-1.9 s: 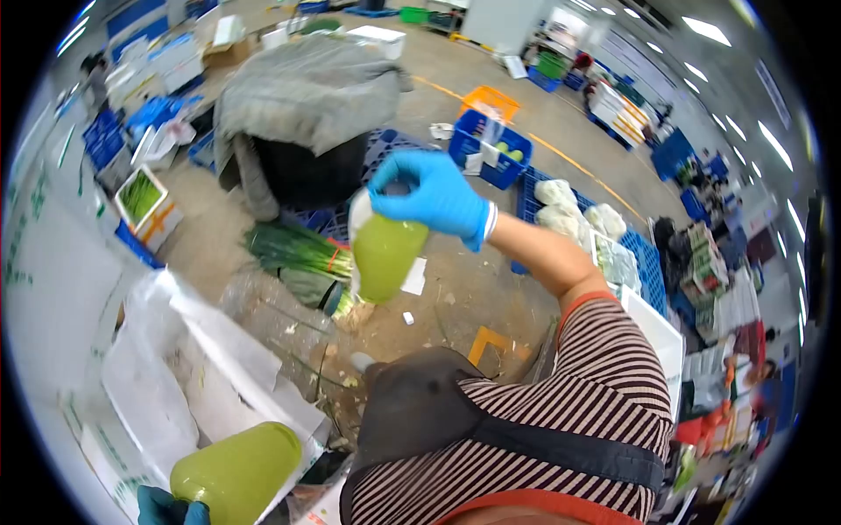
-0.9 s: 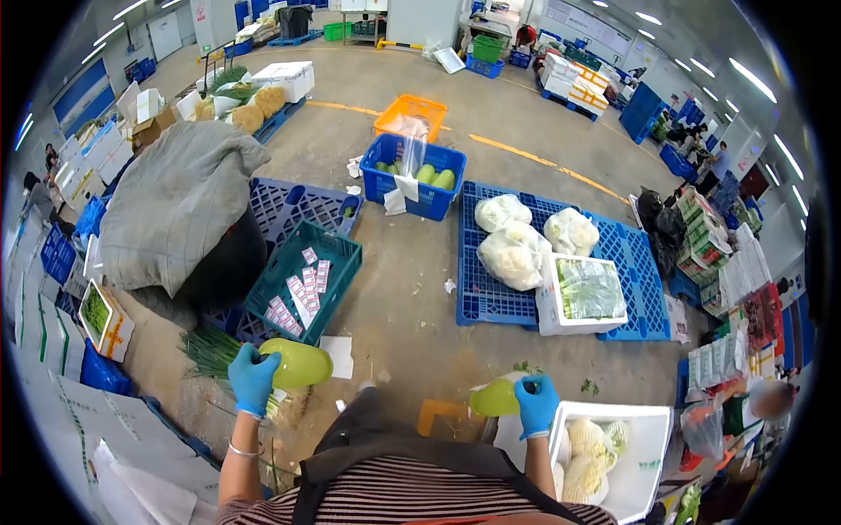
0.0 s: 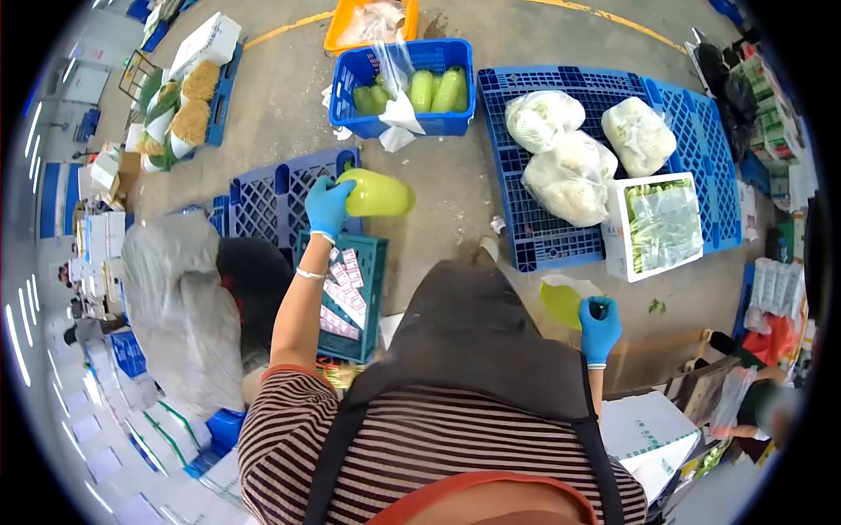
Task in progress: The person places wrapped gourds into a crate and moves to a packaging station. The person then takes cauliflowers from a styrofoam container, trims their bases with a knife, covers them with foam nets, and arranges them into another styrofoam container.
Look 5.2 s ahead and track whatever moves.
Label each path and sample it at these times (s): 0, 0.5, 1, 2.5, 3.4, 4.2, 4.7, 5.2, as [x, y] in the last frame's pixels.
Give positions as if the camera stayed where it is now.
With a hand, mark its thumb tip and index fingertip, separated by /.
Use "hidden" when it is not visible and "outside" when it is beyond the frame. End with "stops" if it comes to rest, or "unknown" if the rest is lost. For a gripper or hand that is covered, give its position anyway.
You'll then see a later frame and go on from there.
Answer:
green plastic bottle: [374, 194] [362, 96] [361, 106] stops
green plastic bottle: [566, 303] [468, 130] [400, 61] [421, 56] [421, 69] [429, 70] [420, 72] [391, 70]
wet white paper wrapper: [572, 283] [470, 118] [391, 62] [413, 56] [414, 69] [422, 71] [415, 76] [384, 101]
white paper scrap: [401, 114] [401, 114] [401, 114] [401, 114] [401, 114] [387, 68] hidden hidden
left hand: [350, 183]/[339, 192] [351, 71]/[345, 78] [361, 98]/[356, 106] outside [366, 13]/[366, 11] [385, 68]/[380, 62] [421, 85]/[414, 85] [380, 99]/[384, 101]
right hand: [586, 301]/[592, 302] [485, 133]/[493, 132] [399, 68]/[404, 63] [416, 59]/[419, 55] [415, 74]/[418, 70] [422, 74]/[425, 68] [410, 79]/[411, 75] [389, 78]/[390, 77]

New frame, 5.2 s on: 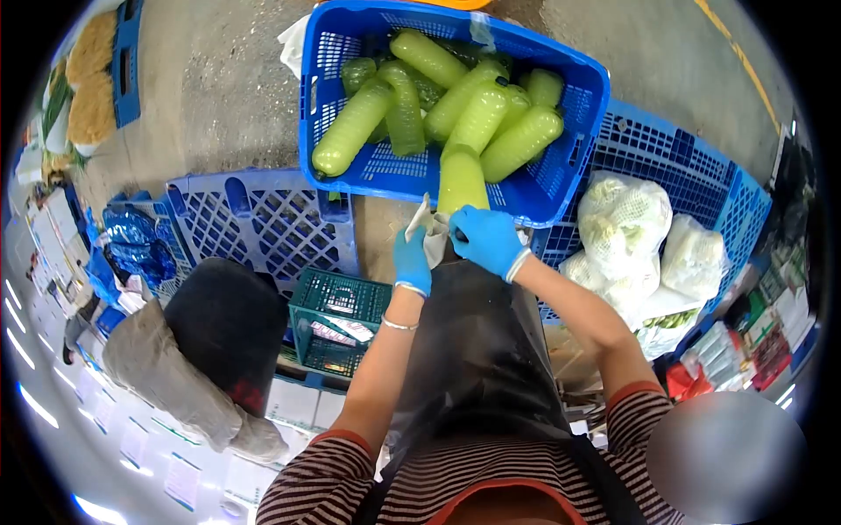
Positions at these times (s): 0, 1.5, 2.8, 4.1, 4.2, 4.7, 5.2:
white styrofoam box with green-print tape: hidden hidden [360, 495] [350, 476] [347, 470] [347, 459] [363, 475]
grey packing paper sheet: hidden hidden hidden [355, 466] [354, 477] [362, 469] [369, 484]
translucent plastic box liner: hidden hidden [357, 500] [340, 478] [333, 464] [338, 448] [357, 459]
left hand: [422, 227]/[426, 215] [441, 456]/[441, 445] [446, 486]/[444, 483] [363, 482]/[361, 480] [364, 480]/[363, 478] [378, 486]/[378, 483] [401, 495]/[403, 493]
right hand: [456, 235]/[460, 232] [401, 334]/[395, 325] [377, 475]/[375, 471] [310, 489]/[306, 487] [304, 487]/[302, 485] [294, 464]/[294, 461] [310, 488]/[308, 486]

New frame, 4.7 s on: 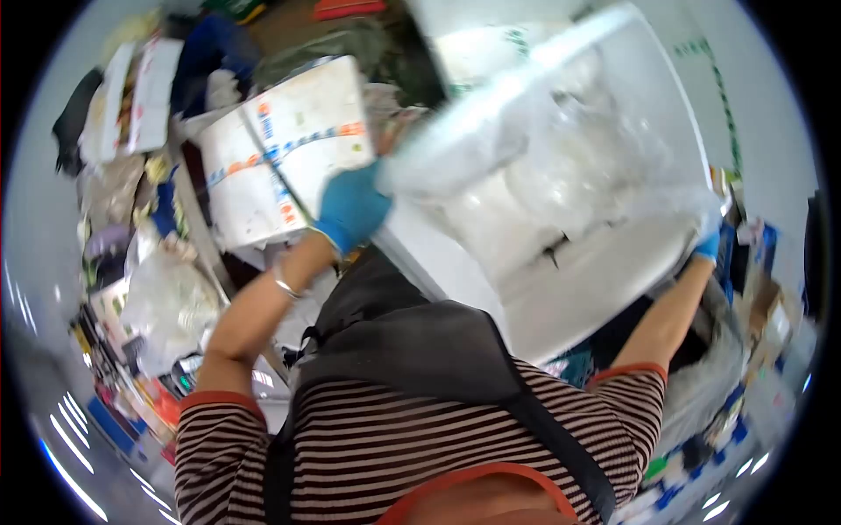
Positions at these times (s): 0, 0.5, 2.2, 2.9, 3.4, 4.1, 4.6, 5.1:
white styrofoam box with green-print tape: [545, 197] [501, 233] [239, 214] stops
curved knife with wooden handle: [760, 195] [760, 149] hidden hidden hidden hidden hidden hidden
grey packing paper sheet: [499, 223] [398, 331] hidden [236, 231] [231, 234] [211, 308] stops
translucent plastic box liner: [559, 151] [492, 174] hidden [160, 158] [162, 152] [162, 147] [159, 148] [158, 173]
cauliflower in foam net: hidden hidden hidden [251, 155] [251, 155] [280, 151] [235, 167] [206, 281]
left hand: [388, 192]/[382, 165] [307, 320]/[291, 289] unknown
right hand: [708, 202]/[703, 188] [740, 154]/[737, 135] unknown

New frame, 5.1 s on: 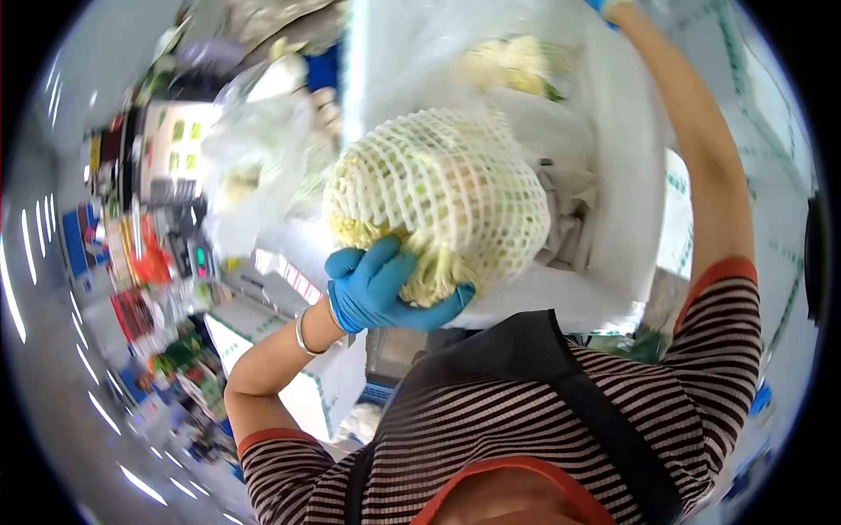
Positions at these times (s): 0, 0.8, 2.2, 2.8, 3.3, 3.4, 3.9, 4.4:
curved knife with wooden handle: hidden [396, 279] [407, 339] [437, 336] [451, 378] [498, 341] [504, 273] [303, 354]
translucent plastic box liner: [472, 26] [481, 72] stops
cauliflower in foam net: [504, 196] [326, 378] [378, 347] [394, 345] [397, 333] [397, 334] [374, 361] [298, 418]

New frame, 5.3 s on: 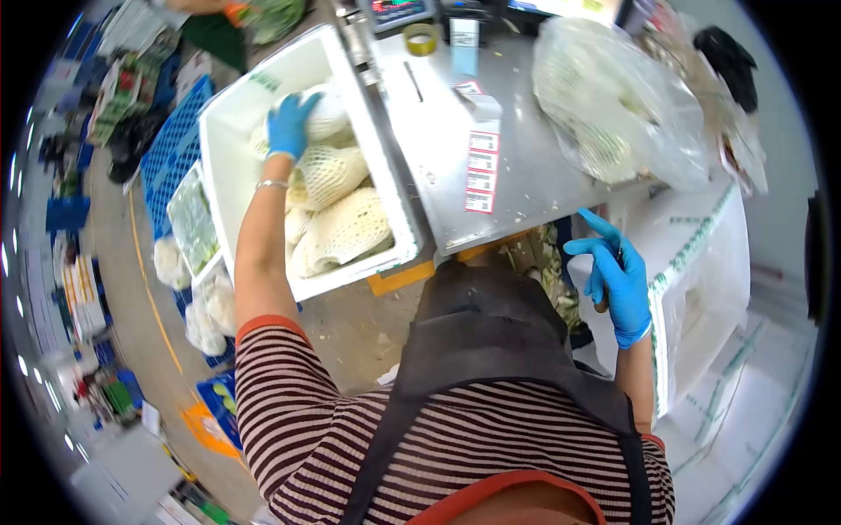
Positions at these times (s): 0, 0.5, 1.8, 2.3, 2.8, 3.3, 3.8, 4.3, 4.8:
curved knife with wooden handle: [594, 273] [709, 361] [710, 367] [697, 368] [726, 288] [620, 329] [605, 336] [598, 336] [608, 332]
cauliflower in foam net: [310, 115] hidden hidden hidden hidden [445, 186] [445, 186] [445, 186] hidden
cauliflower in foam net: hidden hidden [686, 286] [721, 324] [709, 272] [582, 331] [559, 336] [568, 337] [552, 329]
left hand: [299, 122]/[319, 93] [696, 185]/[704, 177] [690, 296]/[691, 279] [708, 318]/[711, 331] [709, 265]/[693, 195] [585, 300]/[576, 282] [558, 305]/[550, 294] [580, 309]/[567, 296] [555, 299]/[545, 293]
right hand: [599, 245]/[587, 221] [722, 347]/[718, 332] [715, 358]/[712, 344] [715, 354]/[710, 335] [707, 313]/[697, 282] [632, 335]/[628, 331] [609, 351]/[606, 346] [603, 343]/[605, 339] [618, 334]/[609, 346]

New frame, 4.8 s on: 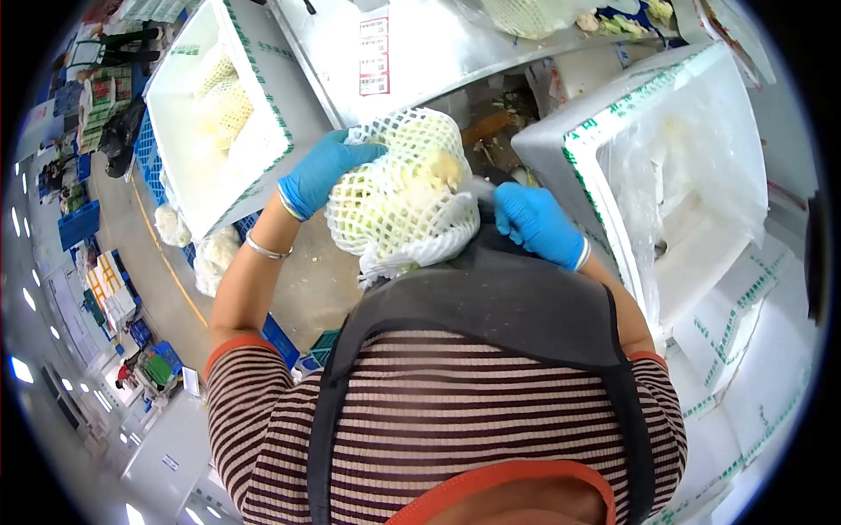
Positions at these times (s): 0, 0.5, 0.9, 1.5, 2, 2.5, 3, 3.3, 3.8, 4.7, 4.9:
curved knife with wooden handle: [486, 192] [496, 140] [401, 144] [561, 150] [698, 283] [697, 271] stops
translucent plastic box liner: [664, 151] [664, 151] [664, 151] [664, 151] [664, 151] [713, 132] [709, 143] [726, 170] [763, 190] [716, 106] [713, 99]
cauliflower in foam net: [402, 192] [329, 209] [151, 193] [219, 66] hidden hidden hidden hidden hidden hidden hidden
left hand: [383, 151]/[391, 150] [279, 192]/[298, 168] [142, 197]/[136, 190] [211, 73]/[200, 60] [675, 174]/[671, 180] [686, 146]/[683, 131] [677, 151]/[675, 148] [695, 196]/[692, 190] [738, 219]/[728, 211] [692, 124]/[690, 130] [699, 125]/[698, 128]
right hand: [501, 193]/[500, 215] [478, 95]/[469, 83] [385, 101]/[379, 97] [553, 159]/[545, 144] [710, 270]/[703, 250] stops

